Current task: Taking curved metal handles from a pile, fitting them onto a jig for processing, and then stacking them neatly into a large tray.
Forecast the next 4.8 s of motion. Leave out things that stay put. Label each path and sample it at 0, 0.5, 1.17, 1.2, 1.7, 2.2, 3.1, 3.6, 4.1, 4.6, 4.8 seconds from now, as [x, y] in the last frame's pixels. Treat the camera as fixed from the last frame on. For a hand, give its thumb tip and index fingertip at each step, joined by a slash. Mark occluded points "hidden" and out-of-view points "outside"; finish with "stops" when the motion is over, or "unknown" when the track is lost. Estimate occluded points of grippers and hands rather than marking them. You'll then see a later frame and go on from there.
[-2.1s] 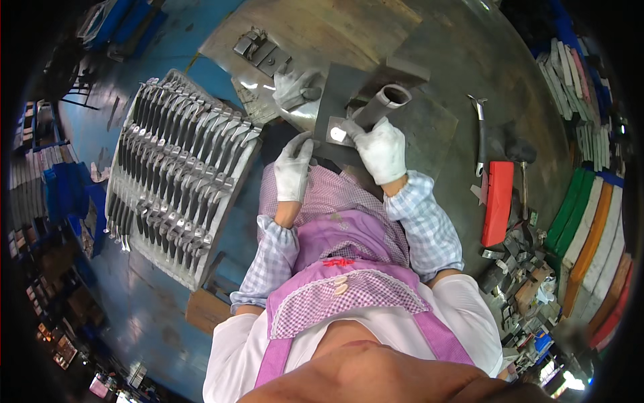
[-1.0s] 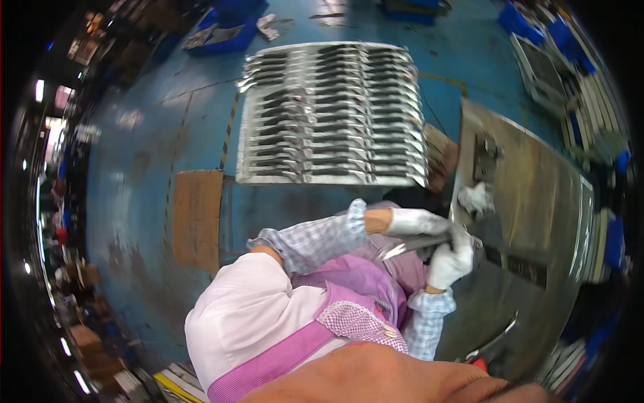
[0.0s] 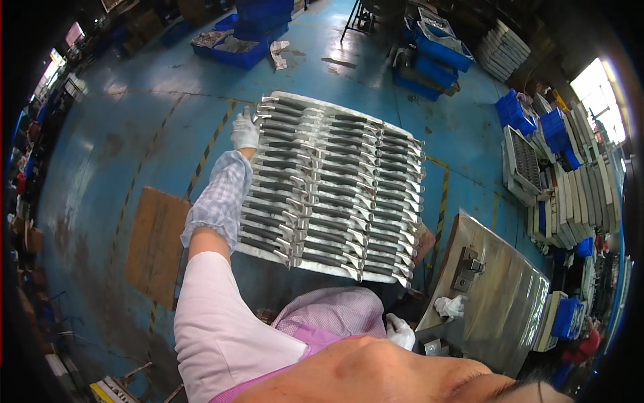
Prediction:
curved black and steel handle: [279, 134] [279, 126] [295, 114] [279, 109] [392, 371] [430, 377] [380, 400] [442, 353] [438, 345] [430, 342] [437, 342]
curved black and steel handle: [281, 126] [281, 119] [297, 107] [281, 102] [404, 373] [441, 383] stops
curved black and steel handle: [284, 118] [284, 112] [297, 103] [282, 97] [413, 371] [453, 382] stops
curved black and steel handle: [287, 110] [287, 107] [300, 99] [285, 93] [427, 372] [459, 387] stops
curved black and steel handle: [290, 103] [290, 104] [301, 92] [286, 86] [433, 369] [464, 388] stops
left hand: [259, 118]/[246, 109] [266, 99]/[258, 104] [267, 65]/[269, 75] [277, 62]/[278, 73] [426, 340]/[439, 340] [473, 371]/[480, 351] [398, 392]/[419, 391] [415, 333]/[415, 327] [426, 339]/[424, 329] [422, 339]/[415, 329] [424, 339]/[417, 328]
right hand: [389, 325]/[389, 318] [379, 323]/[379, 317] [380, 338]/[380, 331] [381, 340]/[381, 333] [437, 386]/[445, 367] [457, 380]/[461, 374] outside/[370, 402] [441, 351]/[443, 352] [438, 361]/[447, 356] [424, 358]/[430, 356] [429, 360]/[435, 356]

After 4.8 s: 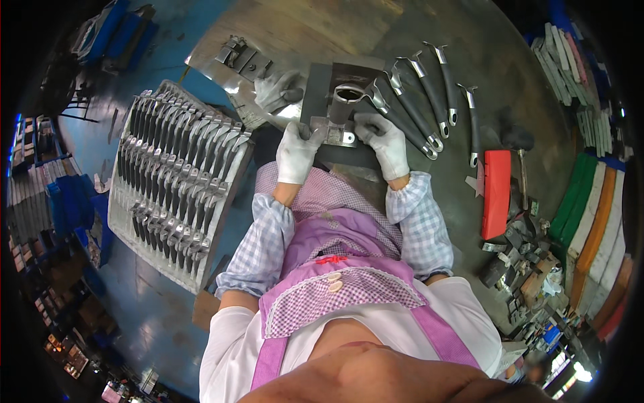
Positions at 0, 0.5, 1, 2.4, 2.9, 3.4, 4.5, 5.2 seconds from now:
curved black and steel handle: [342, 109] [374, 187] [389, 207] [337, 105] [135, 219] [134, 213] stops
curved black and steel handle: [404, 125] [404, 125] [404, 125] [404, 125] [404, 125] hidden [442, 216] [371, 147]
left hand: [322, 131]/[303, 136] [369, 204]/[352, 197] [381, 186]/[381, 164] [318, 132]/[303, 137] [139, 211]/[132, 200] [141, 198]/[136, 196] [388, 193]/[386, 182] [335, 163]/[334, 150]
right hand: [354, 135]/[354, 122] [365, 193]/[359, 188] [390, 236]/[382, 226] [347, 135]/[344, 120] [296, 179]/[279, 175] [419, 137]/[426, 123] [417, 229]/[413, 218] [350, 160]/[349, 146]

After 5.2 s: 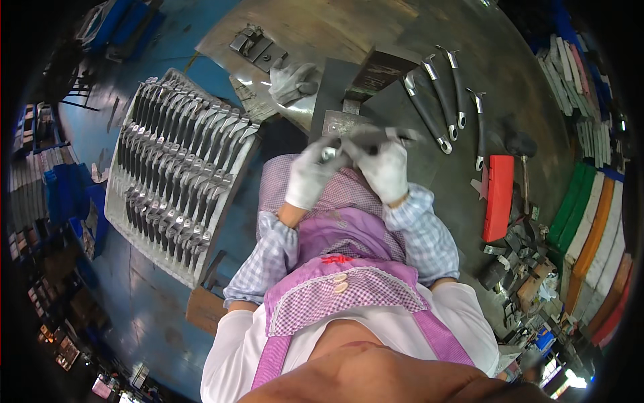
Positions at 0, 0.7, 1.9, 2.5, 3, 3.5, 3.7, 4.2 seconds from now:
curved black and steel handle: [372, 139] [358, 113] [93, 211] [124, 202] stops
curved black and steel handle: [425, 115] [425, 115] [425, 115] [426, 112] [456, 183] [395, 197] [389, 115] [357, 110]
left hand: [335, 156]/[334, 144] [336, 127]/[321, 130] [104, 190]/[101, 189] [135, 176]/[131, 170] [346, 178]/[354, 161] [365, 179]/[373, 158] [332, 150]/[327, 131] [337, 128]/[319, 132]
right hand: [350, 154]/[349, 139] [364, 138]/[366, 131] [327, 173]/[314, 169] [425, 127]/[440, 119] [430, 188]/[440, 183] [384, 177]/[385, 160] [352, 134]/[360, 125] [366, 139]/[367, 131]

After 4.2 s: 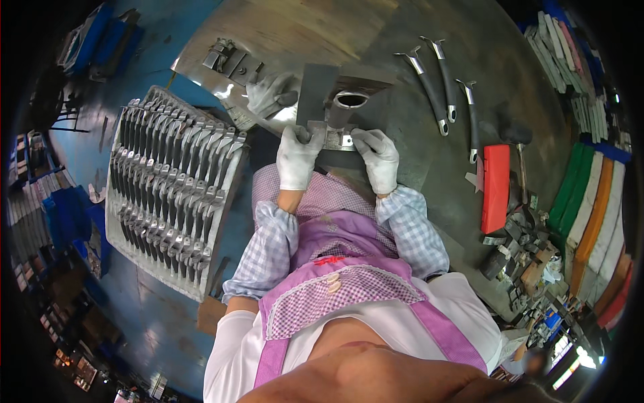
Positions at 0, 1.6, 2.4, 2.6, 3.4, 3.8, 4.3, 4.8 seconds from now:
curved black and steel handle: [341, 114] [121, 217] stops
curved black and steel handle: [431, 94] hidden [468, 195] [409, 201] [355, 111] [341, 119] [346, 109] [161, 202]
left hand: [323, 134]/[304, 139] [122, 205]/[123, 205] [358, 181]/[364, 164] [400, 187]/[421, 170] [304, 127]/[303, 119] [323, 134]/[310, 139] [322, 132]/[307, 134] [170, 197]/[161, 188]
right hand: [353, 143]/[354, 135] [447, 105]/[459, 88] [444, 192]/[450, 184] [398, 219]/[401, 213] [331, 129]/[345, 120] [359, 142]/[358, 132] [352, 135]/[353, 120] [262, 181]/[243, 185]

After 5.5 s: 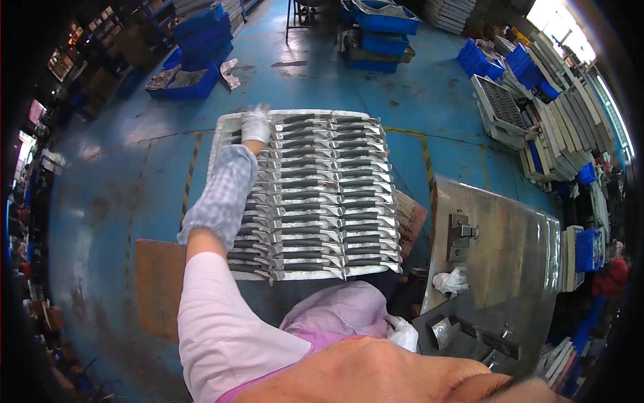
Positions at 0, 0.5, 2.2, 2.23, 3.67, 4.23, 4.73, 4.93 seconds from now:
curved black and steel handle: [489, 355] [489, 355] [442, 373] [443, 378] [449, 327] [449, 320] [347, 254] [266, 128]
left hand: [271, 120]/[272, 112] [430, 301]/[427, 291] [436, 358]/[438, 351] [430, 360]/[432, 352] [434, 322]/[428, 316] [432, 322]/[424, 316] [359, 267]/[361, 252] [279, 131]/[278, 120]
right hand: [389, 326]/[387, 319] [375, 336]/[375, 330] [440, 386]/[441, 379] [428, 391]/[429, 384] [446, 344]/[450, 337] [439, 344]/[445, 339] [395, 316]/[394, 308] [404, 327]/[401, 319]

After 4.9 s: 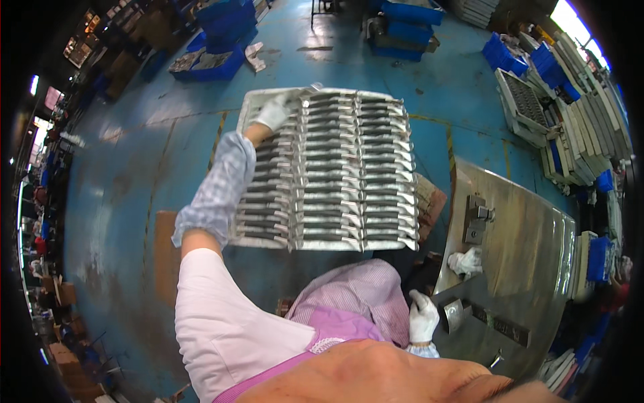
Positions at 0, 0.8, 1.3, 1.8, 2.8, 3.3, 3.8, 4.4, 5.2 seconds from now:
curved black and steel handle: [287, 102] [283, 105] [283, 105] [283, 105] [283, 105] [283, 105] [283, 105] [283, 105] [266, 105]
curved black and steel handle: [496, 361] [496, 361] [478, 370] [428, 379] [470, 310] [471, 305] [354, 197] [317, 171] [317, 188]
left hand: [300, 103]/[299, 94] [294, 105]/[293, 100] [410, 225]/[416, 219] [431, 360]/[451, 366] [447, 300]/[439, 292] [445, 297]/[441, 284] [366, 205]/[359, 192] [325, 192]/[322, 179] [241, 154]/[241, 160]
right hand: [415, 303]/[413, 295] [413, 326]/[414, 319] [478, 364]/[473, 365] [405, 374]/[410, 376] [455, 325]/[458, 321] [454, 320]/[460, 312] [424, 300]/[426, 291] [404, 270]/[402, 263] [407, 183]/[397, 186]

